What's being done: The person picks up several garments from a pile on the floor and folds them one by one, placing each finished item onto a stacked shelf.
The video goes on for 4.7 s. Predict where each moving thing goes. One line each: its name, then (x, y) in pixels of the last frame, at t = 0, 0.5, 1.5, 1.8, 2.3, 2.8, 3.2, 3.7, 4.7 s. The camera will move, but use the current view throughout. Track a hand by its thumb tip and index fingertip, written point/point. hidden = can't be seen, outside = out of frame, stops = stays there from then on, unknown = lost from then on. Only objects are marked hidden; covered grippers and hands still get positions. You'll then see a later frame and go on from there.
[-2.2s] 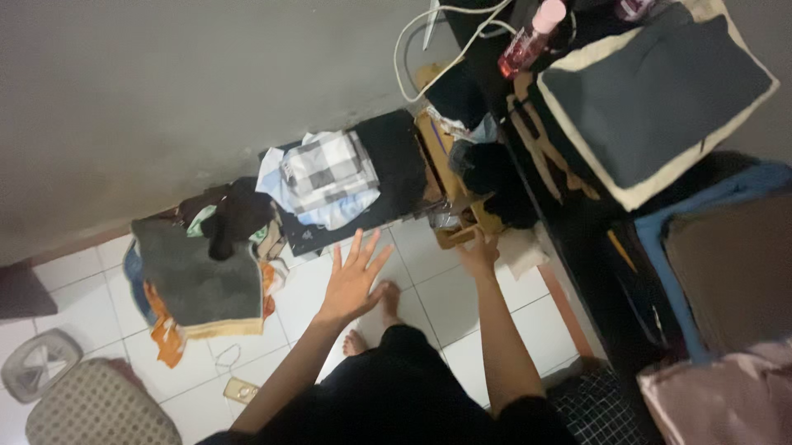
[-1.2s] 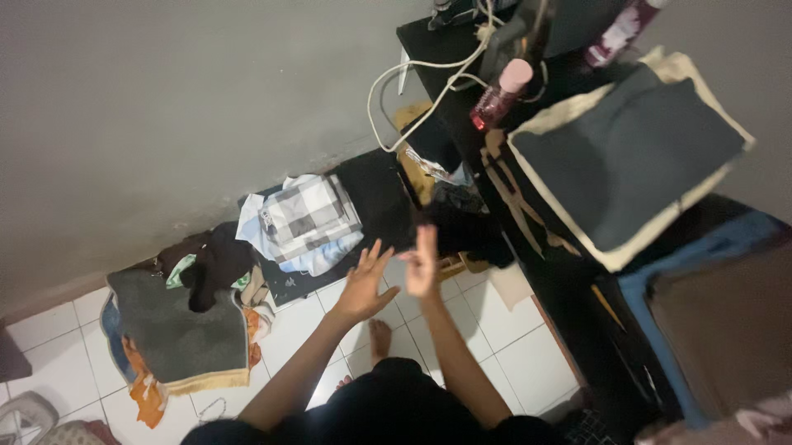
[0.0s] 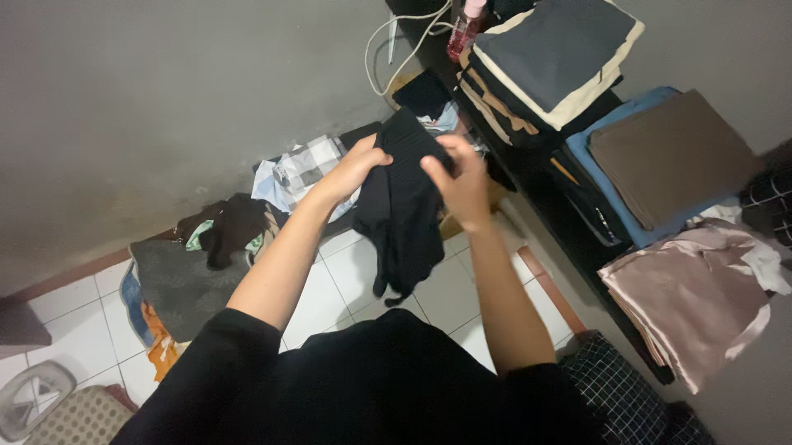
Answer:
black garment: (402, 204) (496, 181) (448, 223) (472, 196) (443, 215) (469, 199) (529, 233) (719, 280) (738, 314)
left hand: (388, 158)/(403, 147) (429, 191)/(417, 188) (406, 136)/(419, 140) (384, 118)/(390, 118) (344, 108)/(343, 108) (377, 116)/(374, 116) (409, 194)/(423, 169) (602, 152)/(607, 137) (631, 311)/(637, 304)
right hand: (423, 164)/(431, 139) (570, 163)/(596, 108) (508, 234)/(526, 215) (575, 187)/(581, 185) (535, 207)/(543, 213) (593, 168)/(591, 178) (658, 218)/(671, 210) outside outside

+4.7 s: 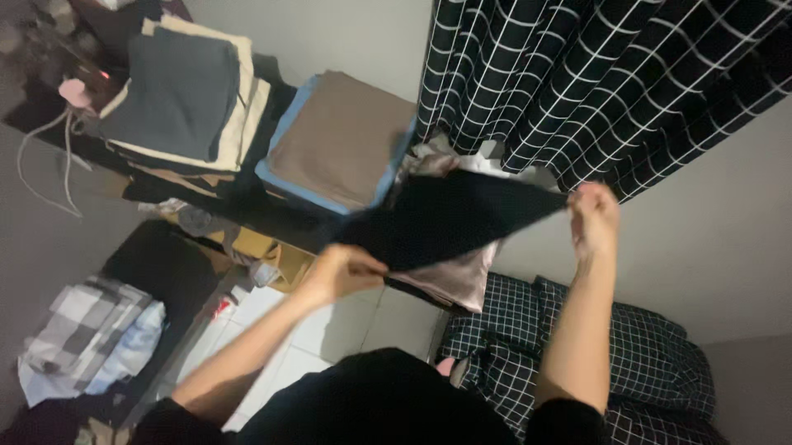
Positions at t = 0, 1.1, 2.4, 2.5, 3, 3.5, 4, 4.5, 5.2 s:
black garment: (448, 220) (475, 244) (459, 244) (463, 233) (469, 143) (412, 174) (417, 162) (406, 169) (404, 223)
left hand: (379, 280)/(382, 269) (415, 322)/(415, 320) (453, 221)/(438, 209) (449, 201)/(424, 195) (455, 126)/(452, 104) (403, 124)/(400, 108) (403, 160)/(405, 139) (390, 127)/(393, 119) (419, 133)/(425, 144)
right hand: (576, 192)/(583, 191) (589, 228)/(588, 224) (490, 232)/(484, 223) (501, 218)/(497, 204) (503, 134)/(499, 105) (449, 147)/(434, 132) (446, 128)/(438, 104) (434, 149)/(428, 137) (433, 159)/(433, 130)

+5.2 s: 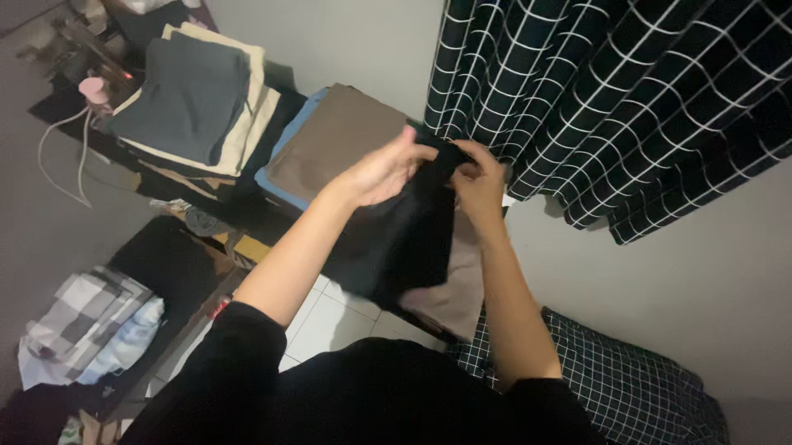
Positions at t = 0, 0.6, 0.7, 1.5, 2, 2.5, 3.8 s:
black garment: (406, 232) (423, 225) (428, 203) (418, 220) (468, 169) (467, 166) (474, 189)
left hand: (430, 145)/(436, 157) (412, 160)/(421, 145) (397, 152)/(403, 135) (416, 138)/(415, 130) (400, 185)/(391, 183) (399, 150)/(399, 144) (310, 104)/(310, 105)
right hand: (443, 172)/(446, 143) (463, 153)/(460, 154) (485, 154)/(477, 159) (419, 154)/(421, 107) (538, 88)/(543, 74) (615, 90)/(620, 80) (582, 157)/(595, 145)

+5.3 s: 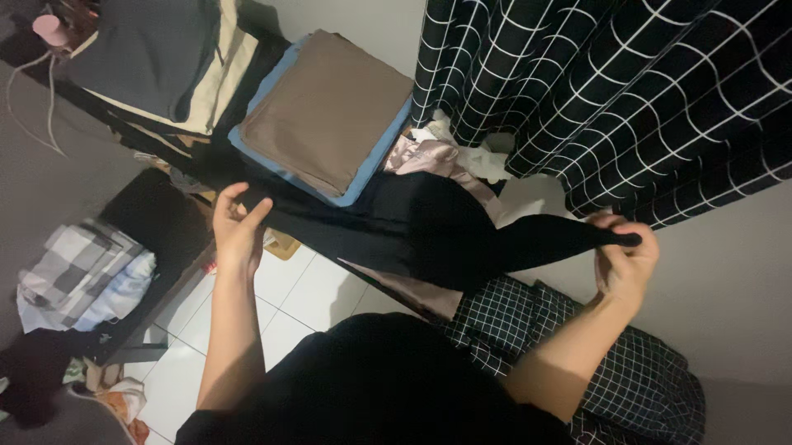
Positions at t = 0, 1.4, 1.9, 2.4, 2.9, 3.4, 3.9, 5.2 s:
black garment: (421, 229) (466, 172) (401, 103) (399, 111) (432, 112) (428, 110) (442, 86) (412, 227)
left hand: (267, 204)/(249, 191) (384, 175)/(366, 169) outside outside outside outside outside (336, 262)/(328, 269)
right hand: (599, 242)/(617, 234) (561, 103)/(576, 76) (477, 159)/(423, 150) (504, 86)/(520, 107) (606, 30)/(603, 37) (622, 97)/(630, 75) (638, 71)/(653, 61) (497, 290)/(492, 282)

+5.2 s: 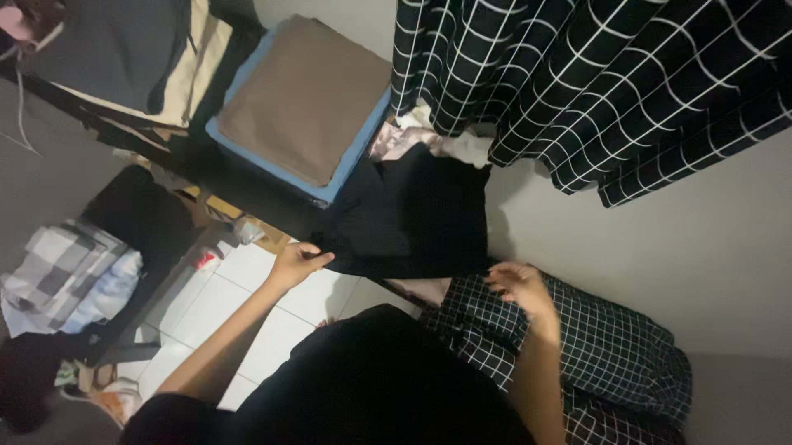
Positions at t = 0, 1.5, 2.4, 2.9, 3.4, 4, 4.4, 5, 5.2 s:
black garment: (408, 216) (415, 250) (424, 231) (427, 220) (418, 222) (451, 140) (424, 132) (365, 85) (354, 92)
left hand: (332, 256)/(324, 264) (336, 300)/(325, 288) (350, 243)/(326, 245) (415, 207)/(404, 190) (414, 198)/(400, 188) (420, 112)/(432, 92) (405, 78)/(402, 56) (330, 17)/(350, 15) (298, 19)/(316, 16)
right hand: (497, 276)/(492, 268) (499, 280)/(498, 277) (511, 212)/(513, 215) (444, 252)/(440, 257) (432, 239)/(425, 241) (473, 171)/(514, 102) (467, 127)/(475, 74) (387, 150)/(415, 93) (412, 133)/(418, 74)

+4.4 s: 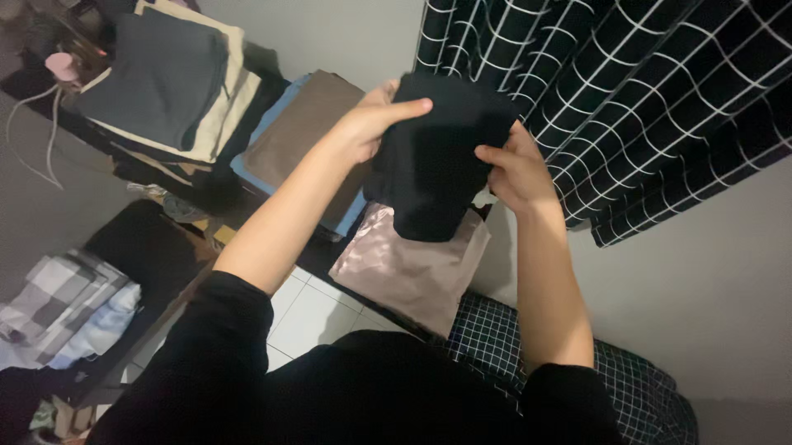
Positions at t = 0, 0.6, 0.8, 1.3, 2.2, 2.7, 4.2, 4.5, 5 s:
black garment: (439, 151) (392, 109) (384, 113) (377, 100) (297, 120) (299, 100) (297, 55) (307, 90) (324, 103)
left hand: (427, 105)/(422, 89) (371, 53)/(385, 54) (345, 54)/(358, 53) (365, 90)/(362, 48) (254, 40)/(250, 30) (272, 58)/(258, 50) (282, 13)/outside (286, 17)/outside (292, 82)/(273, 77)
right hand: (476, 147)/(483, 106) (406, 164)/(432, 119) (431, 148)/(436, 103) (404, 115)/(429, 99) (326, 82)/(336, 73) (347, 85)/(374, 106) (393, 52)/(359, 96) (389, 82)/(362, 100) (340, 94)/(334, 87)

